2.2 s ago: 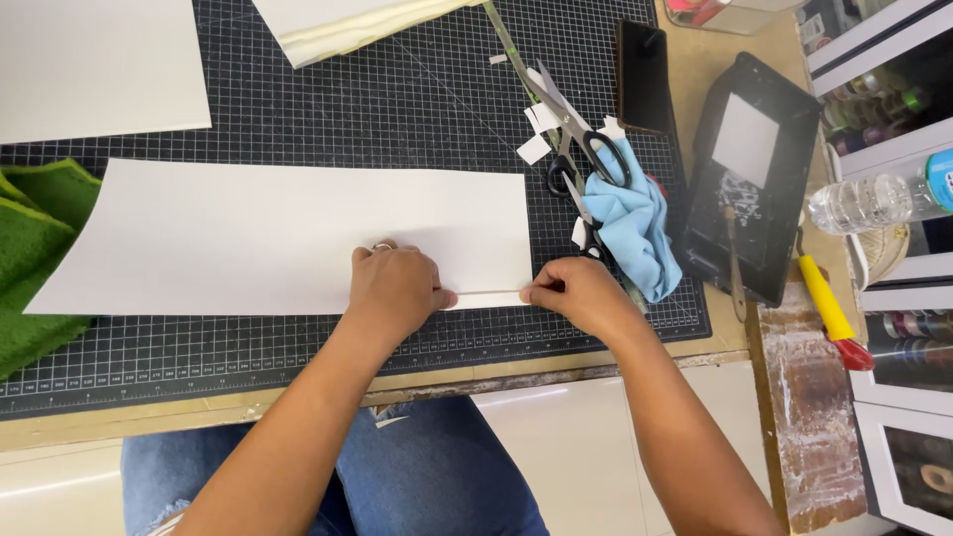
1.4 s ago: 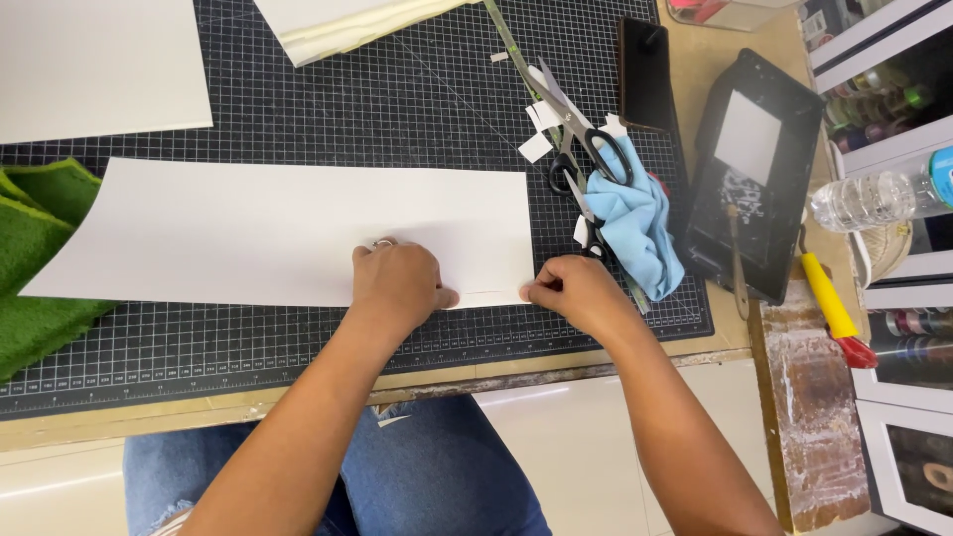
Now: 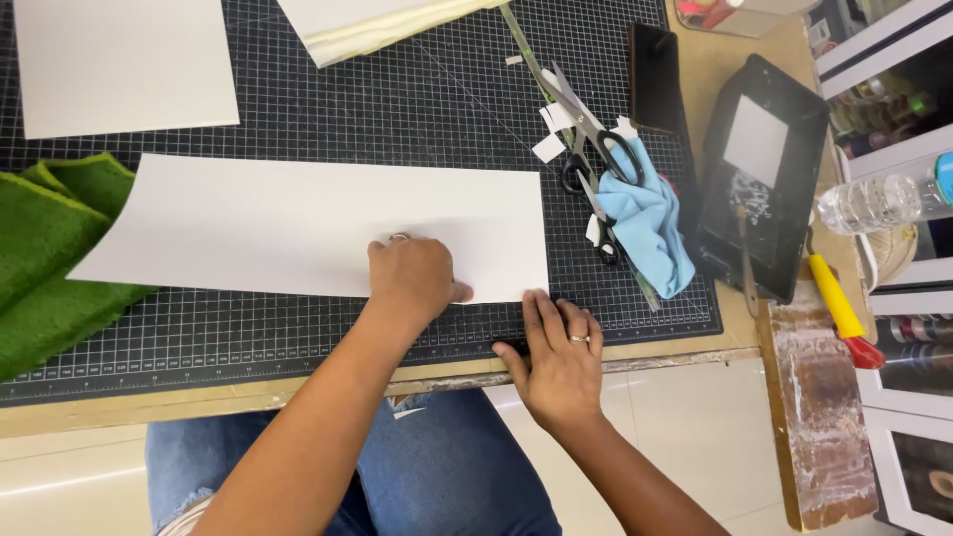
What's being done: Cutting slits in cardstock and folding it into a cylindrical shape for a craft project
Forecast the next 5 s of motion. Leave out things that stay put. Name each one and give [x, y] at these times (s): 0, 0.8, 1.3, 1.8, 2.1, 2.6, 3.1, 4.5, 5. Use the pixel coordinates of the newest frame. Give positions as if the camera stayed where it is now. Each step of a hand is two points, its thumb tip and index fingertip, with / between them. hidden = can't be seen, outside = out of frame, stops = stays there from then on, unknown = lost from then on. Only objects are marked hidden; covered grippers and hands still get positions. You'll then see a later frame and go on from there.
long white cardstock strip: [331, 229] [336, 241] [338, 235] [340, 235] [341, 241] [339, 239] [340, 235] [374, 248] [379, 245]
left hand: [458, 285]/[436, 281] [403, 299]/[395, 303] [402, 297]/[392, 301] [400, 297]/[390, 296] [401, 312]/[397, 311] [397, 300]/[388, 302] [396, 297]/[387, 296] [388, 318]/[377, 317] [364, 312]/[359, 315]
right hand: [494, 346]/[527, 296] [487, 352]/[507, 295] [486, 347]/[513, 298] [469, 365]/[484, 298] [471, 366]/[485, 301] [467, 363]/[491, 299] [410, 366]/[441, 302] [437, 308]/[437, 304] [446, 302]/[445, 299]

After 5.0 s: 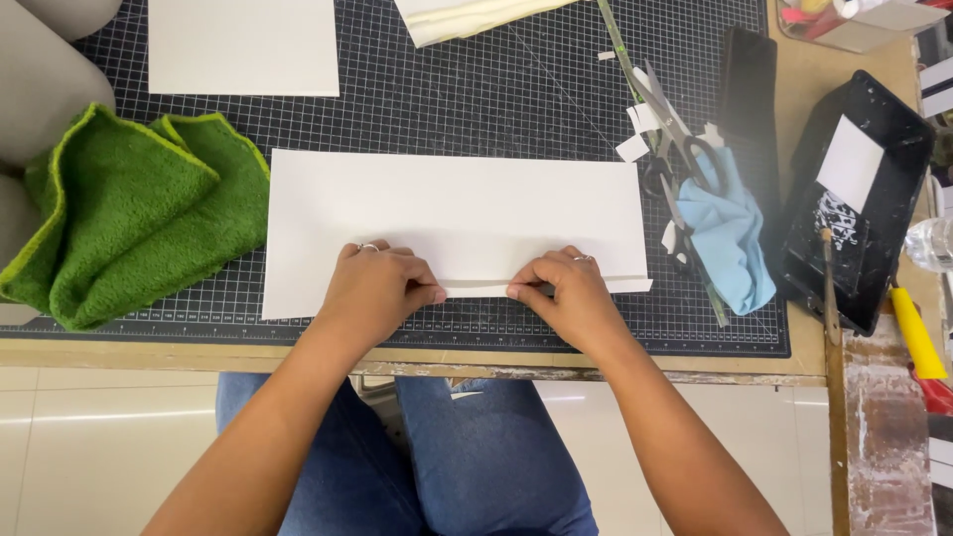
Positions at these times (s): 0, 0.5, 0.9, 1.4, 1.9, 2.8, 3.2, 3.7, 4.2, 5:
long white cardstock strip: [456, 229] [459, 226] [459, 224] [457, 226] [456, 227] [459, 227] [464, 228] [472, 226] stops
left hand: [435, 293]/[429, 296] [433, 285]/[424, 287] [432, 288]/[422, 287] [430, 283]/[423, 283] [433, 285]/[425, 285] [397, 303]/[390, 299] [402, 306]/[397, 303] [366, 314]/[358, 311] [330, 297]/[318, 302] [378, 301]/[384, 292]
right hand: [514, 293]/[513, 290] [522, 292]/[527, 288] [517, 292]/[526, 285] [464, 336]/[480, 293] [522, 339]/[554, 291] [439, 348]/[445, 293] [432, 308]/[433, 293] [451, 302]/[451, 301] [486, 285]/[480, 280] [494, 285]/[490, 276]

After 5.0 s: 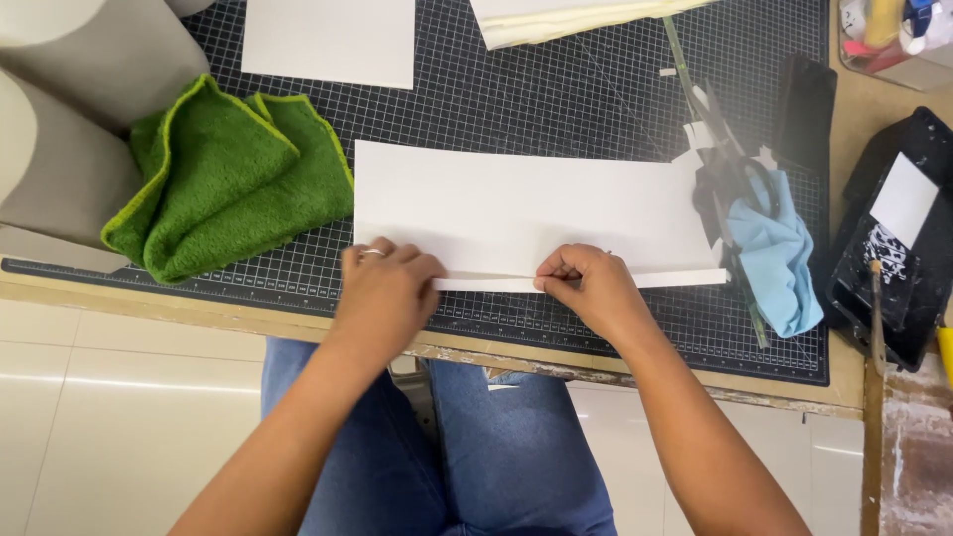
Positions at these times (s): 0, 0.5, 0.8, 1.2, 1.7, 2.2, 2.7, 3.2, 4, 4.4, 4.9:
left hand: [431, 291]/[437, 283] [455, 282]/[446, 279] [453, 280]/[445, 276] [450, 282]/[444, 280] [453, 280]/[448, 279] [453, 280]/[447, 280] [453, 277]/[446, 277] [406, 289]/[396, 287] [400, 284]/[387, 282] [395, 284]/[379, 283] [381, 284]/[363, 284]
right hand: [544, 287]/[540, 278] [543, 289]/[541, 279] [548, 286]/[550, 274] [546, 309]/[537, 289] [509, 326]/[523, 289] [480, 352]/[500, 295] [452, 341]/[478, 290] [475, 343]/[495, 288] [450, 346]/[486, 290] [381, 356]/[414, 288] [382, 355]/[409, 286]

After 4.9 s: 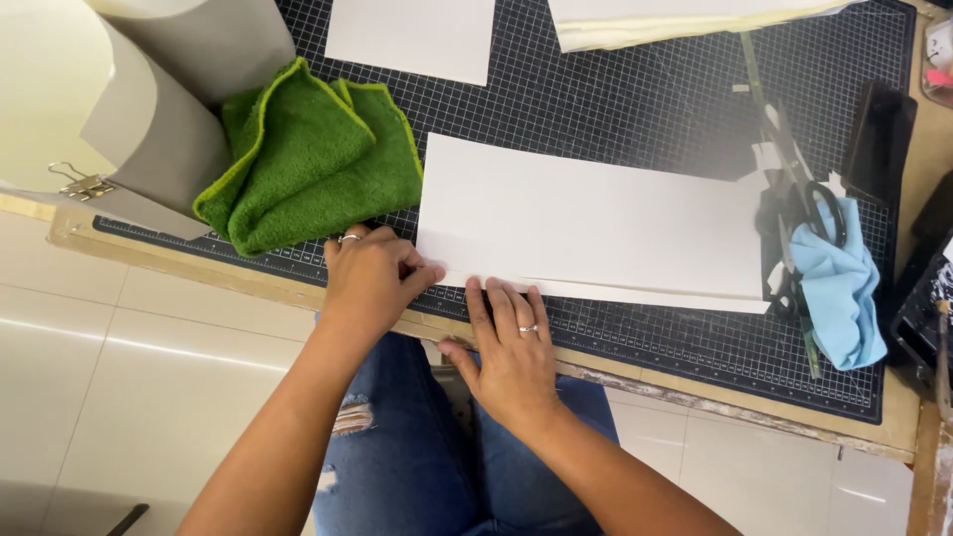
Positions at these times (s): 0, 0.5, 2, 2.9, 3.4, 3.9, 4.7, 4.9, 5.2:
left hand: [436, 275]/[418, 273] [433, 276]/[420, 276] [513, 320]/[508, 283] [475, 327]/[472, 285] [411, 307]/[402, 275] [457, 301]/[390, 263] [489, 346]/[476, 286] [493, 346]/[478, 284] [495, 339]/[484, 283]
right hand: [436, 344]/[469, 279] [437, 343]/[462, 282] [503, 348]/[522, 287] [498, 349]/[531, 291] [493, 350]/[529, 290] [497, 346]/[528, 286] [581, 357]/[627, 294] [615, 357]/[657, 300] [671, 346]/[713, 297]

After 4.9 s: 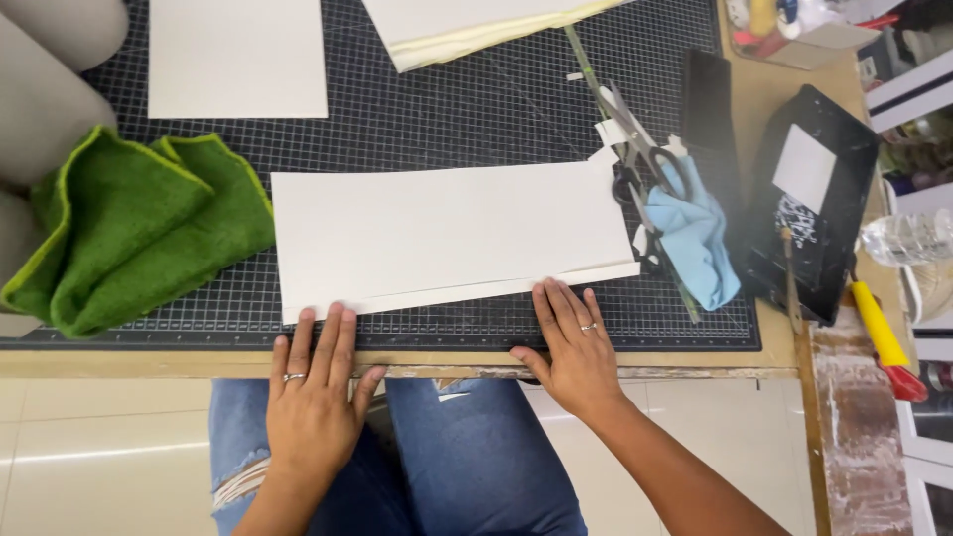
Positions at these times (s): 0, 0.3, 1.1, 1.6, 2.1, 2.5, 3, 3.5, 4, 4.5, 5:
long white cardstock strip: [453, 234] [449, 234] [448, 234] [450, 237] [453, 235] [451, 228] [445, 249] [449, 282] [354, 229] [297, 236] [276, 288]
small black-handled scissors: [654, 234] [654, 234] [654, 234] [654, 234] [654, 234] [654, 234] [654, 234] [654, 234] [649, 247] [666, 286] [597, 283]
left hand: [382, 369]/[350, 313] [382, 362]/[358, 310] [537, 351]/[521, 292] [487, 348]/[468, 292] [328, 364]/[296, 310] [316, 363]/[275, 311] [507, 405]/[513, 385] [558, 354]/[545, 340] [545, 321]/[511, 289] [498, 308]/[471, 285] [510, 313]/[496, 284]
right hand: [511, 351]/[535, 289] [564, 328]/[593, 274] [586, 310]/[623, 274] [517, 332]/[533, 289] [564, 308]/[587, 278] [611, 291]/[638, 270] [607, 302]/[593, 297] [664, 307]/[660, 303] [651, 262]/[666, 257] [642, 295]/[654, 274] [549, 314]/[580, 288]

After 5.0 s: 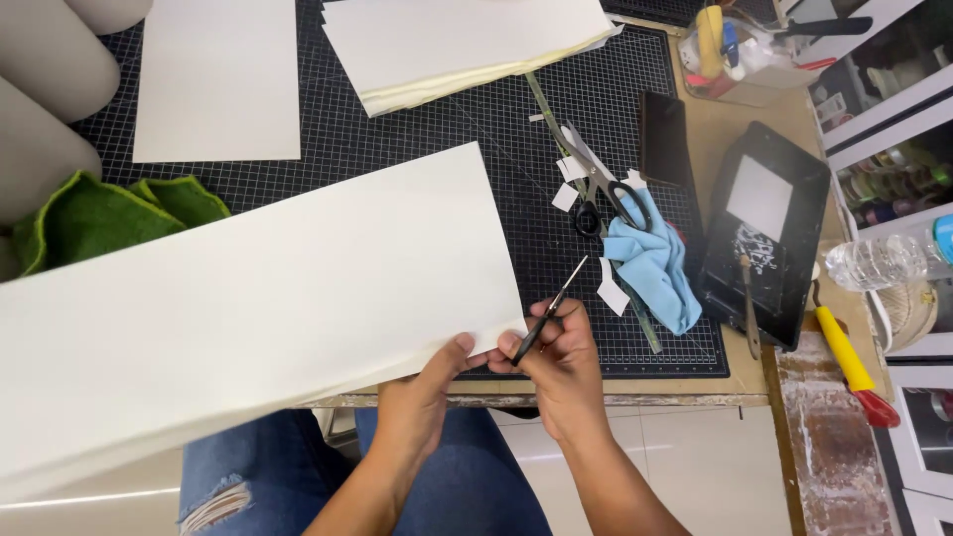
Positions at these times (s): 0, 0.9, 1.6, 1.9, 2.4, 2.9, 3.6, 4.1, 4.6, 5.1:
long white cardstock strip: [238, 316] [186, 306] [189, 308] [189, 308] [190, 314] [193, 321] [196, 323] [194, 319] [192, 324] [200, 327]
small black-handled scissors: [551, 308] [503, 401] [498, 400] [501, 400] [496, 407] [492, 399] [478, 412] [474, 422] [472, 405] [464, 414]
left hand: [466, 338]/[455, 311] [433, 335]/[441, 334] [436, 342]/[451, 350] [436, 347]/[451, 352] [431, 343]/[440, 348] [418, 354]/[442, 366] [417, 358]/[414, 341] [416, 352]/[414, 350] [402, 355]/[425, 355] [404, 361]/[400, 350]
right hand: [508, 339]/[538, 313] [505, 459]/[506, 460] [498, 452]/[501, 463] [499, 454]/[504, 463] [502, 462]/[500, 469] [490, 455]/[497, 460] [478, 466]/[488, 473] [474, 475]/[479, 476] [469, 457]/[481, 461] [461, 468]/[478, 472]

